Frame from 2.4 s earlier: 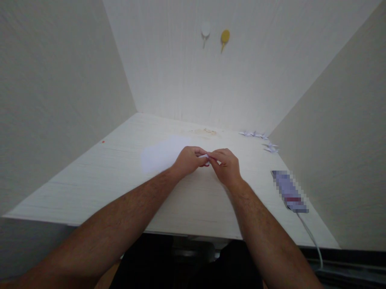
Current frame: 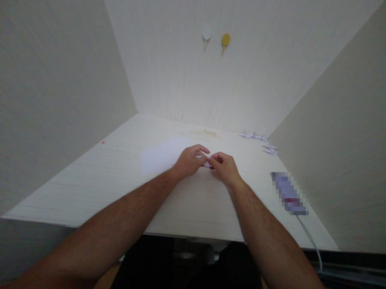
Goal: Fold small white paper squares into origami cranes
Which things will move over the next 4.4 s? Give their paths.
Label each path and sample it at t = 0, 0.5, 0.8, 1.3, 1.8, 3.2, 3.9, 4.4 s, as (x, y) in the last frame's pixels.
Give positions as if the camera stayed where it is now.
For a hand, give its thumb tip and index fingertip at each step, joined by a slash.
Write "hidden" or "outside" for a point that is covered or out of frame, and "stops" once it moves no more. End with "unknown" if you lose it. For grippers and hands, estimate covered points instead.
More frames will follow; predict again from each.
small white origami paper crane: (207, 161) (208, 160) (209, 160) (210, 153) (206, 157) (208, 165) stops
left hand: (208, 159)/(210, 154) (208, 162)/(208, 157) (209, 161)/(208, 155) (210, 156)/(213, 146) (210, 158)/(207, 158) (207, 163)/(206, 160) stops
right hand: (208, 158)/(209, 160) (207, 161)/(210, 163) (210, 160)/(211, 162) (210, 152)/(210, 150) (210, 158)/(211, 160) (210, 163)/(209, 162) (209, 163)/(211, 166) (208, 163)/(211, 165)

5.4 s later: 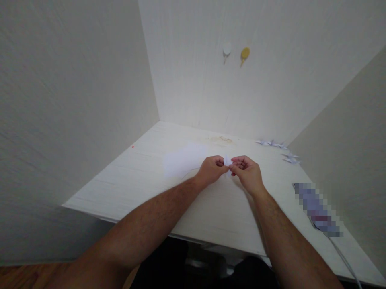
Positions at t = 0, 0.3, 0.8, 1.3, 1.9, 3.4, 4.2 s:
left hand: (229, 169)/(228, 168) (230, 164)/(227, 168) (228, 165)/(226, 169) (227, 165)/(226, 168) (228, 161)/(224, 164) (230, 158)/(228, 161) (232, 164)/(227, 162)

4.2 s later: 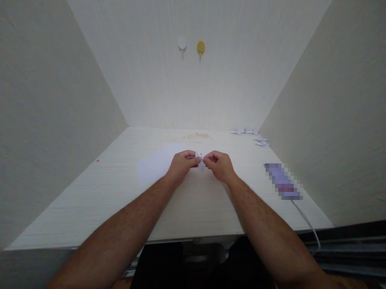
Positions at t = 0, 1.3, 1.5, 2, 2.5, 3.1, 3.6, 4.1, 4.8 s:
left hand: (204, 159)/(201, 158) (202, 161)/(200, 163) (202, 162)/(200, 164) (201, 161)/(199, 164) (202, 163)/(200, 167) (203, 159)/(199, 158) stops

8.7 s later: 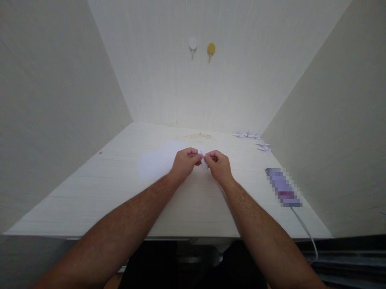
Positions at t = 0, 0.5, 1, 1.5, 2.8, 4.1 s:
left hand: (205, 156)/(201, 156) (205, 158)/(201, 160) (206, 159)/(202, 163) stops

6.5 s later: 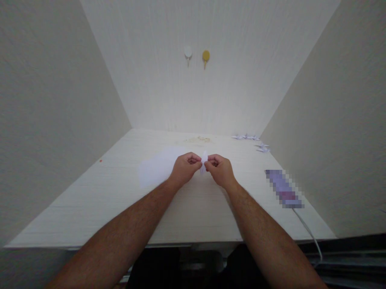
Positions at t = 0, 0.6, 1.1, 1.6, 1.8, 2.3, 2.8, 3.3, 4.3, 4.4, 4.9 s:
small white origami paper crane: (204, 162) (204, 168) (203, 169) (203, 170) (204, 171) (200, 162) (202, 162) (204, 159) (206, 164) (206, 164) (205, 162)
right hand: (205, 163)/(205, 161) (207, 166)/(207, 164) (207, 167)/(206, 167) (204, 167)/(206, 169) (205, 168)/(207, 171) (204, 167)/(205, 160) (204, 164)/(204, 160) (205, 161)/(206, 159) stops

